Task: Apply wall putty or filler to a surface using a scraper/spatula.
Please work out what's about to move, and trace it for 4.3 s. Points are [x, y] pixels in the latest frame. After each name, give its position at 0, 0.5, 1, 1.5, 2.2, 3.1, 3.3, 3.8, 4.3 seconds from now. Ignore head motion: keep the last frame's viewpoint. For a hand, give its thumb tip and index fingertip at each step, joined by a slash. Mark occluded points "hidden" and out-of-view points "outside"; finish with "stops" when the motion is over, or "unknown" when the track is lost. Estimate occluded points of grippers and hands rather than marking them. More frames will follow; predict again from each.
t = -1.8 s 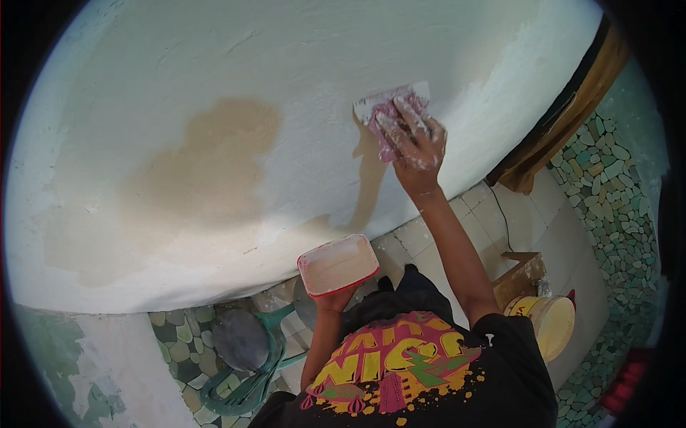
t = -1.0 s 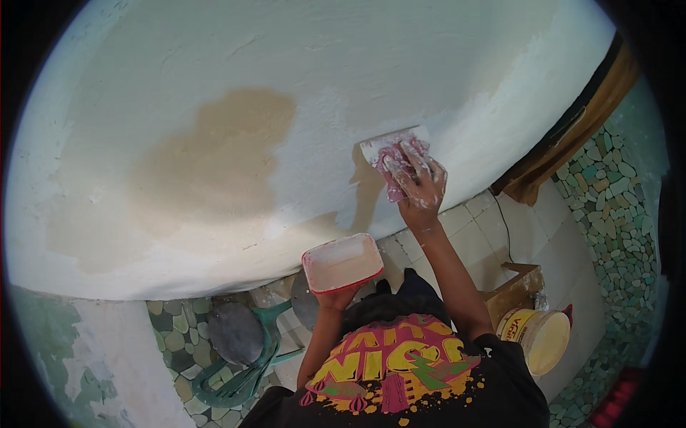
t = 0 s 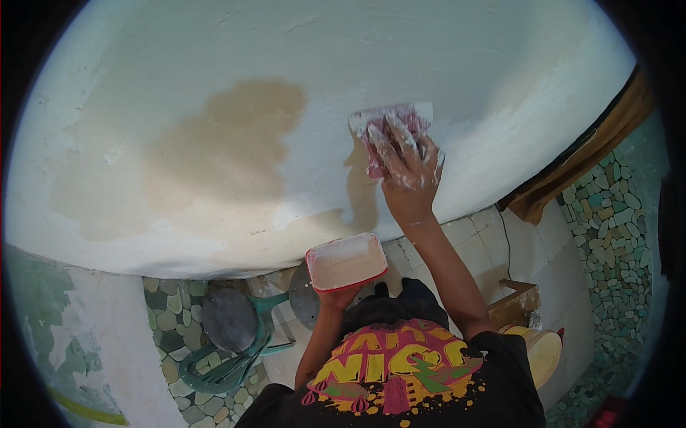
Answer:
red putty scraper: [391, 134] [344, 115] [358, 157] [350, 142] [403, 151] [350, 195] [365, 183] [363, 200] [394, 224]
red rectangular putty container: [346, 263] [348, 264] [345, 269] [341, 271] [333, 270] [329, 273] [328, 272] [335, 269] [347, 270]
left hand: [315, 257]/[343, 241] [315, 261]/[345, 244] [312, 265]/[339, 247] [308, 266]/[340, 249] [301, 267]/[331, 248] [298, 271]/[326, 252] [297, 270]/[326, 250] [305, 266]/[332, 249] [313, 265]/[336, 248]
right hand: [394, 165]/[375, 138] [350, 153]/[335, 126] [360, 177]/[352, 152] [356, 158]/[338, 136] [400, 179]/[403, 156] [361, 218]/[348, 193] [366, 206]/[358, 173] [378, 220]/[361, 197] [395, 233]/[403, 215]

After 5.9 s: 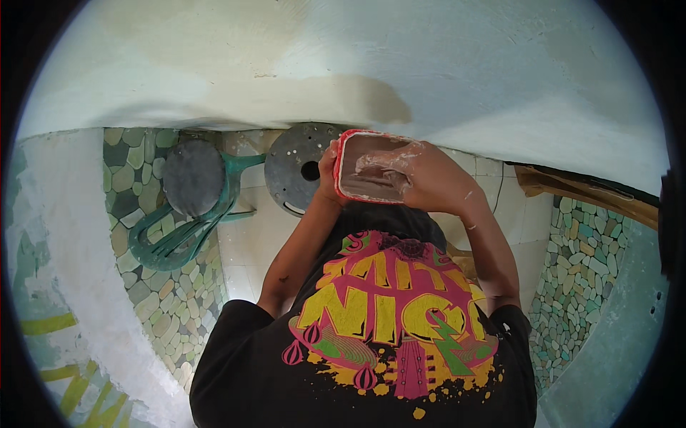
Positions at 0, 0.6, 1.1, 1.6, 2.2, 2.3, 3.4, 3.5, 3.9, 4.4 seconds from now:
red putty scraper: [375, 171] [404, 141] [431, 170] [455, 182] [434, 191] [428, 182] outside outside outside outside
red rectangular putty container: [375, 168] [380, 164] [358, 181] [342, 201] [314, 207] [293, 200] [282, 191] [283, 189] [295, 191] [304, 190]
left hand: [322, 140]/[365, 132] [332, 139]/[370, 133] [334, 162]/[365, 149] [313, 182]/[354, 170] [282, 183]/[317, 176] [262, 178]/[293, 170] [261, 169]/[293, 161] [263, 167]/[294, 159] [272, 169]/[303, 160] [284, 163]/[318, 159]
right hand: [394, 178]/[365, 163] [415, 152]/[407, 119] [435, 182]/[436, 155] [454, 195]/[463, 173] [434, 204]/[447, 183] [428, 193]/[446, 173] outside outside outside outside

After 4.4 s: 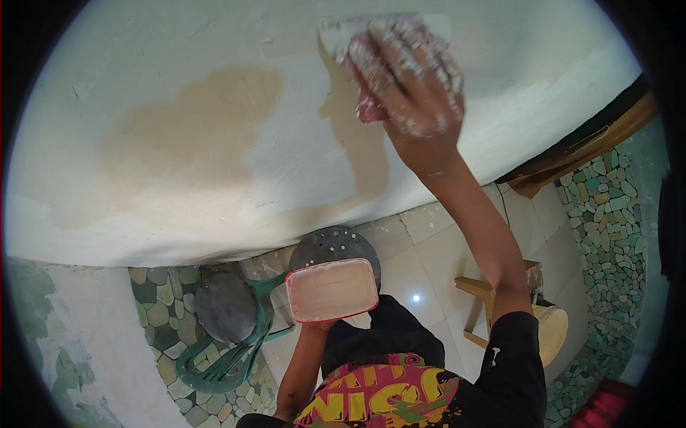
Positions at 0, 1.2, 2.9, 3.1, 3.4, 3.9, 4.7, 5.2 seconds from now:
red putty scraper: [385, 56] [355, 76] [315, 127] [309, 117] [330, 124] [292, 121] [249, 121] [297, 149]
red rectangular putty container: [331, 291] hidden [317, 297] [318, 297] [322, 294] [328, 290] [338, 287] [339, 289]
right hand: [371, 90]/[360, 54] [341, 108]/[339, 73] [307, 150]/[292, 125] [301, 144]/[285, 114] [324, 146]/[311, 123] [292, 152]/[272, 125] [253, 165]/[231, 125] [309, 173]/[282, 144]

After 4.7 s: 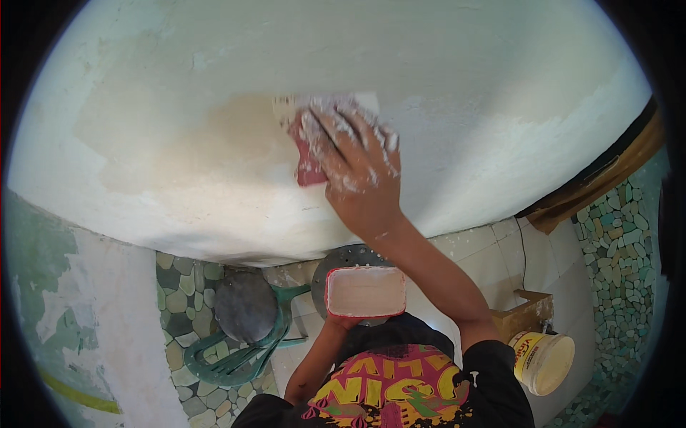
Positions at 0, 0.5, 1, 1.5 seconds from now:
red putty scraper: [326, 128] [355, 159] [413, 138] [402, 132]
right hand: [322, 164]/[311, 129] [362, 180]/[345, 152] [419, 156]/[405, 136] [411, 155]/[398, 135]

